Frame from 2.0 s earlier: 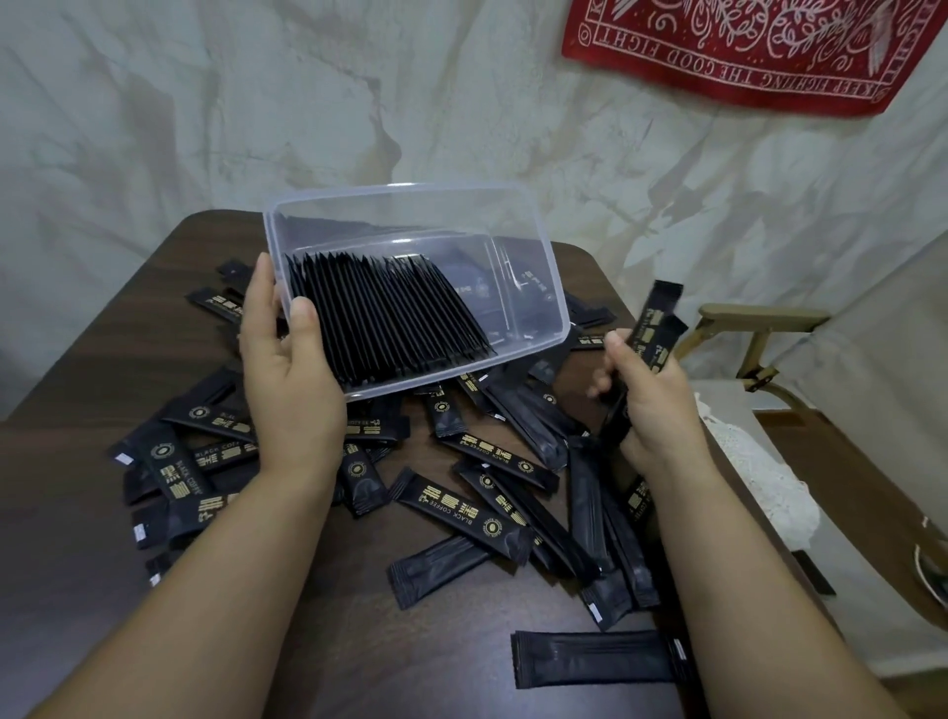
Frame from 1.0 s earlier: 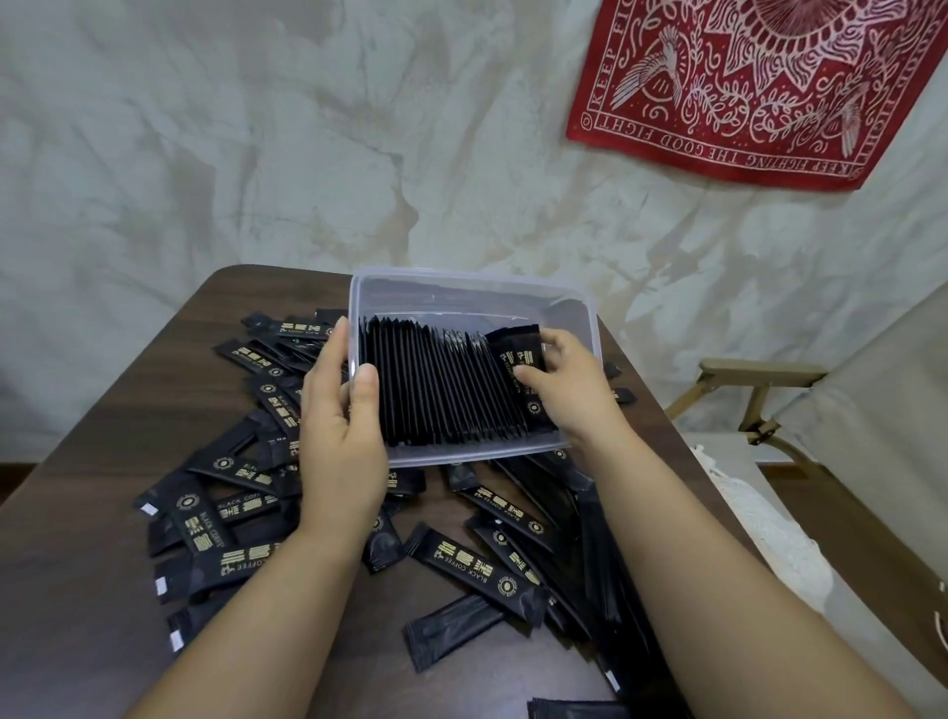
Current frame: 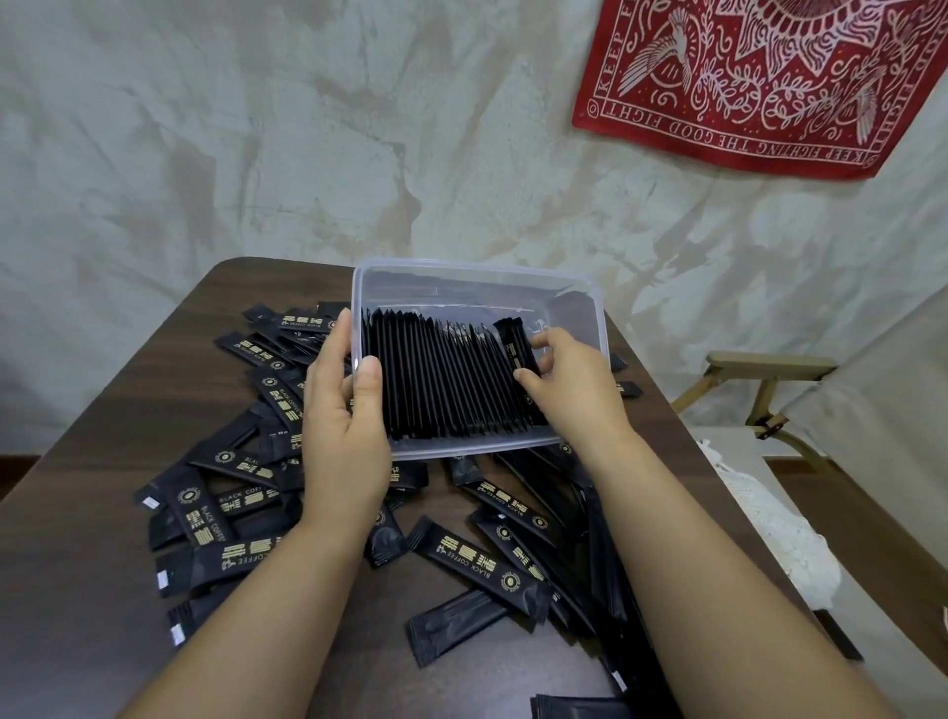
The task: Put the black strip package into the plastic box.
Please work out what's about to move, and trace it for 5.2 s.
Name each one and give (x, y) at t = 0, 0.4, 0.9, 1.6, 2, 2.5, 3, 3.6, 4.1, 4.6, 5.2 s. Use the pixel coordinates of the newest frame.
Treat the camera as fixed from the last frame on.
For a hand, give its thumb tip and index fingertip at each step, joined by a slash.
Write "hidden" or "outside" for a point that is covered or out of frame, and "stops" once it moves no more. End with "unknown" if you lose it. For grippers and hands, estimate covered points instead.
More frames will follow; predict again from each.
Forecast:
bunch of black strip packets: (581, 566) (581, 566) (581, 566) (597, 590) (577, 547) (546, 534) (527, 517) (554, 504) (604, 456) (617, 433) (598, 299)
black strip packet: (459, 623) (459, 623) (459, 623) (459, 623) (459, 623) (459, 623) (478, 567) (499, 560) stops
left hand: (362, 358)/(342, 305) (362, 358)/(342, 306) (356, 360)/(334, 308) (361, 367)/(341, 319) (360, 362)/(340, 316) (351, 358)/(329, 313) (357, 361)/(335, 316) (353, 359)/(331, 314) (343, 357)/(319, 311) (348, 358)/(326, 312) (351, 362)/(331, 311)
right hand: (518, 363)/(531, 336) (513, 364)/(520, 345) (528, 365)/(520, 331) outside/(562, 575) (559, 605)/(579, 477) (520, 591)/(542, 465) (481, 571)/(516, 453) (519, 530)/(528, 487) (569, 487)/(569, 460) (591, 417)/(596, 421) (567, 298)/(573, 282)

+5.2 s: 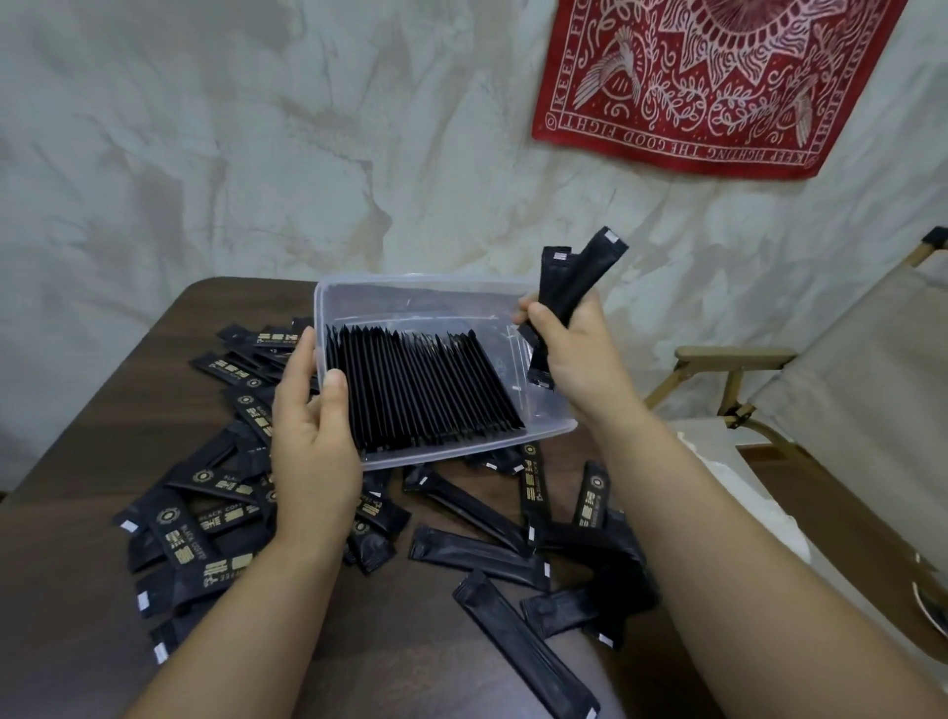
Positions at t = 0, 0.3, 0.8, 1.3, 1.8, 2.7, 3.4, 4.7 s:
clear plastic box: (444, 368) (444, 369) (451, 370) (459, 368) (464, 367) (479, 373) (446, 356) (437, 353)
bunch of black strip packets: (563, 301) (527, 335) (510, 369) (510, 373) (511, 370) (532, 383) (516, 350) hidden
left hand: (325, 374)/(303, 325) (329, 369)/(310, 322) (332, 371)/(316, 323) (343, 375)/(323, 320) (349, 377)/(332, 323) (358, 378)/(347, 318) (326, 369)/(302, 320) (320, 370)/(295, 329)
right hand: (531, 302)/(536, 287) (501, 340)/(510, 311) (502, 364)/(519, 309) (518, 377)/(512, 322) (502, 395)/(510, 345) (545, 375)/(535, 321) (482, 405)/(472, 354) (418, 571)/(443, 526)

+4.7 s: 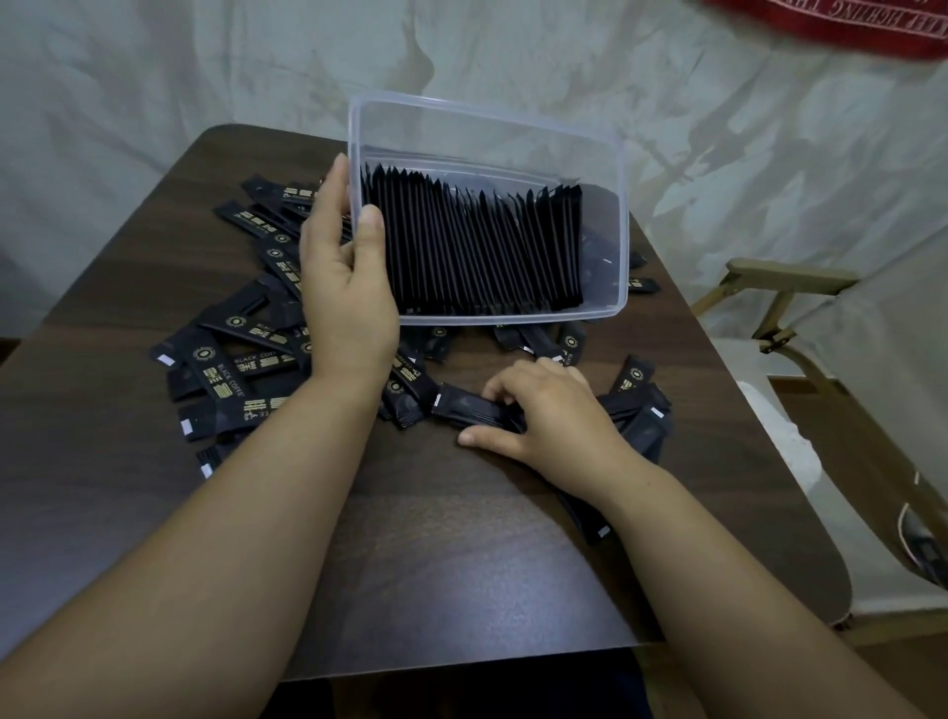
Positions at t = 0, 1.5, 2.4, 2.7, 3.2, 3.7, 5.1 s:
clear plastic box: (489, 212) (496, 220) (500, 233) stops
bunch of black strip packets: (541, 422) (614, 439) (603, 323) (526, 194) (482, 285) (474, 295) (493, 297)
left hand: (360, 215)/(332, 166) (370, 217)/(345, 166) (372, 222)/(352, 167) (373, 217)/(355, 155) (375, 209)/(356, 151) (373, 217)/(355, 159) (381, 219)/(366, 158)
right hand: (452, 434)/(476, 398) (612, 506)/(602, 372) (569, 364)/(586, 308) (499, 232)/(522, 176) (492, 271)/(483, 254) (494, 302)/(494, 267) (555, 173)/(571, 178)

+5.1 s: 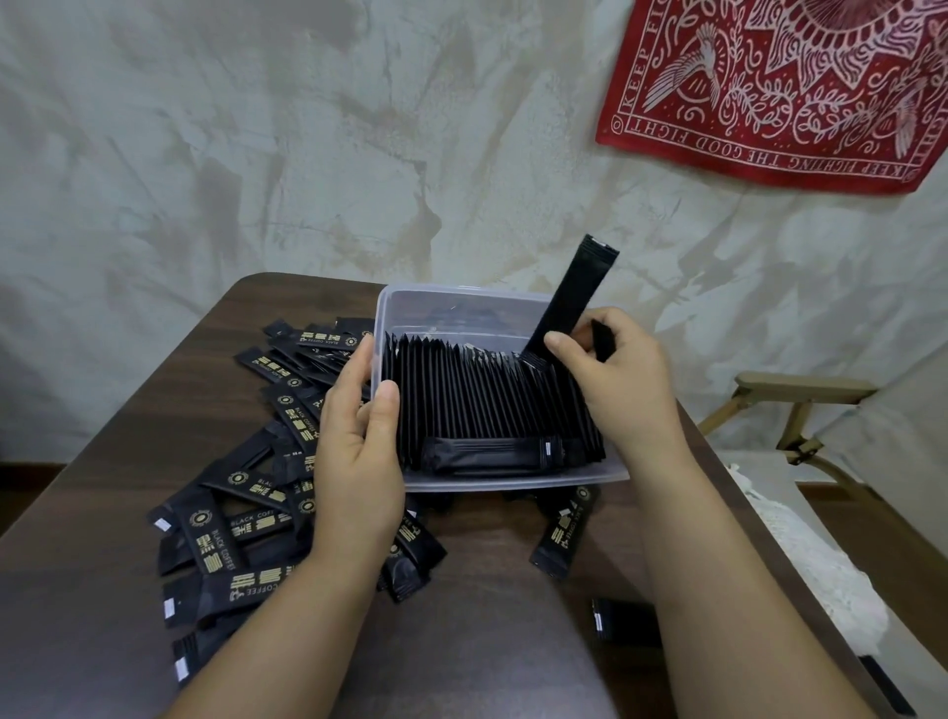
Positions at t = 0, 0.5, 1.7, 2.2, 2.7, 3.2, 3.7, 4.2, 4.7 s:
black strip packet: (569, 301) (536, 334) (512, 362) (509, 359) (510, 370) hidden hidden hidden hidden
black strip packet: (603, 341) (568, 362) (591, 373) (571, 343) (537, 372) (531, 384) hidden hidden hidden
right hand: (549, 331)/(564, 338) (532, 359)/(549, 368) (575, 373)/(562, 388) (563, 331)/(569, 337) (520, 363)/(534, 356) (517, 377)/(520, 324) (519, 367)/(507, 328) (512, 411)/(504, 380) (507, 457)/(503, 448)

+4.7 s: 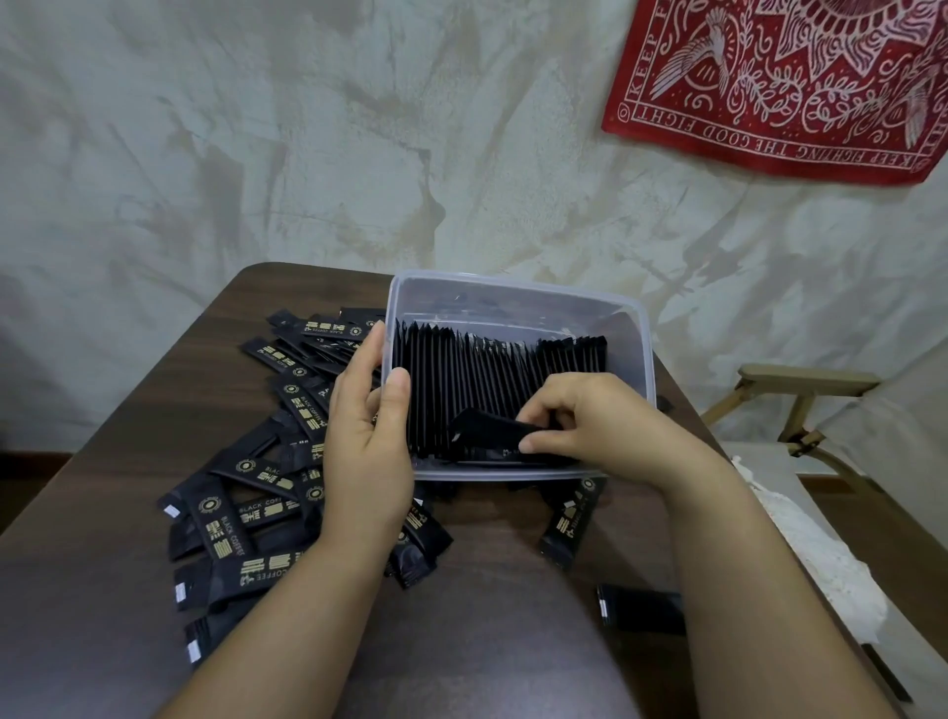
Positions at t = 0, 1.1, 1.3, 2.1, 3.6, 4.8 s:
black strip packet: (508, 434) (538, 363) (530, 371) hidden hidden hidden
black strip packet with gold print: hidden (530, 445) (532, 446) (526, 445) (546, 347) hidden
right hand: (513, 446)/(509, 437) (532, 384)/(548, 367) (527, 381)/(544, 363) (533, 438)/(528, 416) (544, 349)/(558, 354) (504, 475)/(488, 450)

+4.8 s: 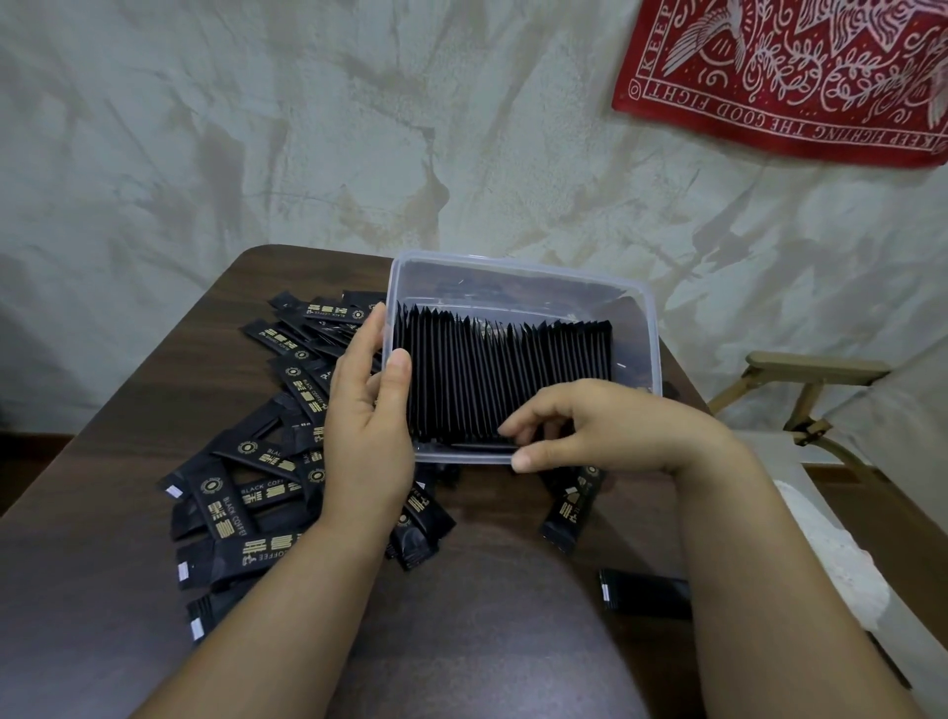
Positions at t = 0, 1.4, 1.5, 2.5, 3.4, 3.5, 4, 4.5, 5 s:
clear plastic box: (523, 360) (523, 360) (522, 359) (514, 354) (448, 331) (449, 333) (471, 337) stops
black strip packet: (501, 443) (547, 335) (541, 348) hidden hidden hidden hidden hidden hidden
black strip packet: (650, 594) (650, 594) (650, 594) (650, 594) (573, 481) (561, 486) (585, 541) (524, 550) (536, 560)
black strip packet with gold print: (573, 504) (573, 504) (573, 504) (573, 504) (573, 504) (573, 504) (600, 534) (560, 533) (567, 551)
left hand: (395, 349)/(385, 299) (395, 352)/(380, 301) (395, 352)/(380, 303) (387, 349)/(370, 299) (326, 340)/(297, 298) (326, 343)/(298, 298) (347, 338)/(324, 292) (354, 340)/(331, 295) (358, 343)/(335, 298)
right hand: (507, 459)/(492, 434) (542, 361)/(560, 363) (540, 372)/(554, 371) (552, 374)/(557, 368) (564, 481)/(562, 470) (547, 483)/(552, 445) (557, 563)/(566, 444) (516, 570)/(513, 475) (531, 572)/(529, 528)

